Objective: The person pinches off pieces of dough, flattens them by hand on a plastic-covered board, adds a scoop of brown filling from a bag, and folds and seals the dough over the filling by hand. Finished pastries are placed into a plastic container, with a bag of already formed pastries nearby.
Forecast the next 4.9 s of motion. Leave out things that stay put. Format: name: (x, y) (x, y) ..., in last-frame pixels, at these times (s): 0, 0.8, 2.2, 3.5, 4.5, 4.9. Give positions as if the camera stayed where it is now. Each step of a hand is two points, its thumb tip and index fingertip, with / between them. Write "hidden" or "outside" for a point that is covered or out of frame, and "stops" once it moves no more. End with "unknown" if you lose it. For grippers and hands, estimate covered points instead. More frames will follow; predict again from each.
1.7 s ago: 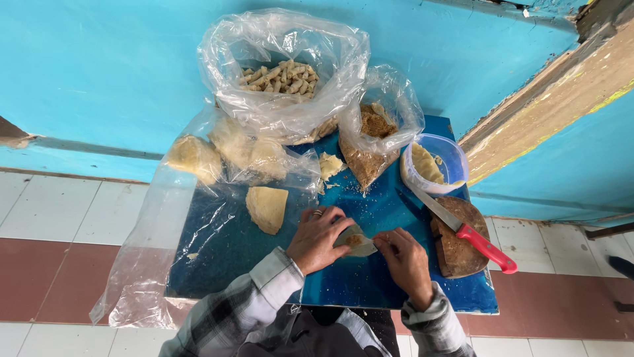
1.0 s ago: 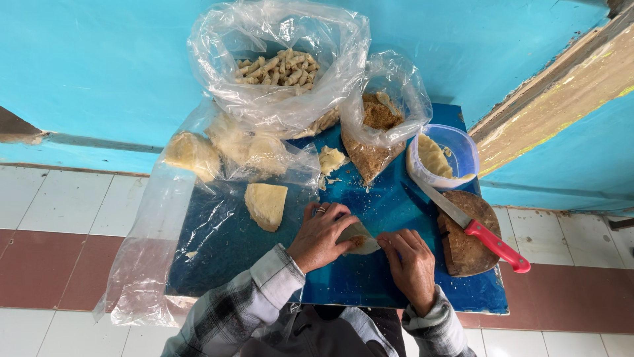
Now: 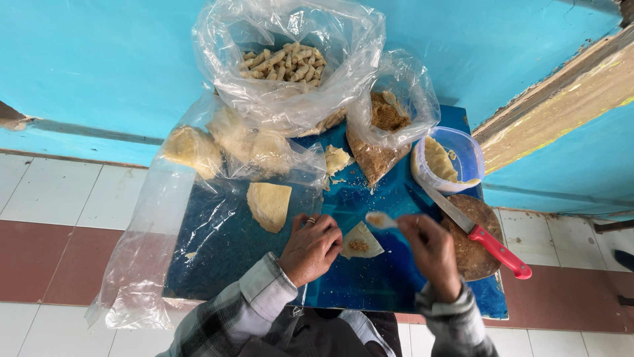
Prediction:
filled dough wrapper: (361, 243) (363, 243) (359, 234) (362, 233) (361, 229) (361, 213)
small clear plastic spoon: (387, 222) (401, 119) stops
left hand: (339, 250)/(334, 248) (351, 255)/(354, 237) (355, 240)/(352, 237) (357, 241)/(358, 232) (357, 233)/(358, 224) (347, 198)/(354, 186)
right hand: (404, 225)/(401, 221) (374, 256)/(382, 252) (358, 242)/(365, 237) (362, 238)/(366, 231) (371, 235)/(368, 225) (362, 231)/(365, 209)

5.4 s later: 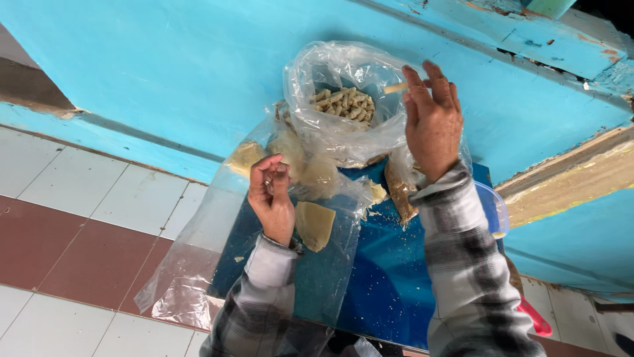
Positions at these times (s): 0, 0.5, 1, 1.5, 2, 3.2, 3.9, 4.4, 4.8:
thin stack of dough wrappers: hidden hidden (314, 215) (324, 208) (328, 205) (378, 274) stops
left hand: (279, 168)/(276, 157) (279, 166)/(278, 158) (301, 183)/(302, 179) (321, 209)/(310, 196) (331, 209)/(332, 205) (366, 286)/(365, 280) (364, 277)/(362, 268) (362, 277)/(358, 265) (366, 273)/(363, 260)
right hand: (408, 104)/(406, 87) (317, 234)/(322, 215) (324, 219)/(327, 212) (335, 205)/(333, 203) (337, 211)/(335, 201) (388, 286)/(389, 280) (383, 283)/(386, 274) (382, 274)/(385, 264) (387, 280)/(385, 267)

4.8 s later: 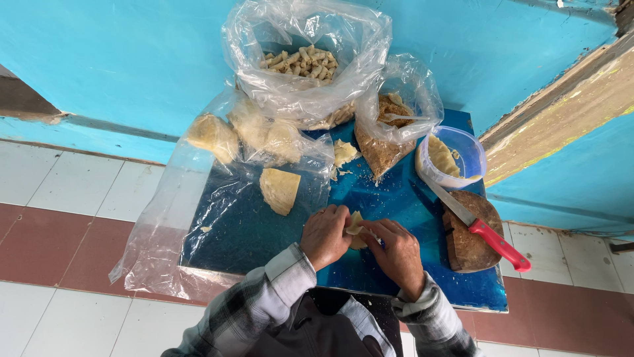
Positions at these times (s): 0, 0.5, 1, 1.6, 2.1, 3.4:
thin stack of dough wrappers: (356, 232) (361, 231) (358, 225) (360, 206) (319, 205) hidden
single thin dough wrapper: hidden (369, 218) (395, 214) (391, 224) (376, 189) (349, 222)
left hand: (348, 234)/(343, 221) (354, 228)/(343, 214) (359, 222)/(351, 209) (364, 201)/(369, 171) (321, 200)/(329, 175) (335, 229)/(351, 200)
right hand: (364, 237)/(362, 225) (378, 218)/(376, 215) (404, 214)/(401, 211) (402, 220)/(395, 217) (384, 208)/(378, 197) (348, 246)/(345, 232)

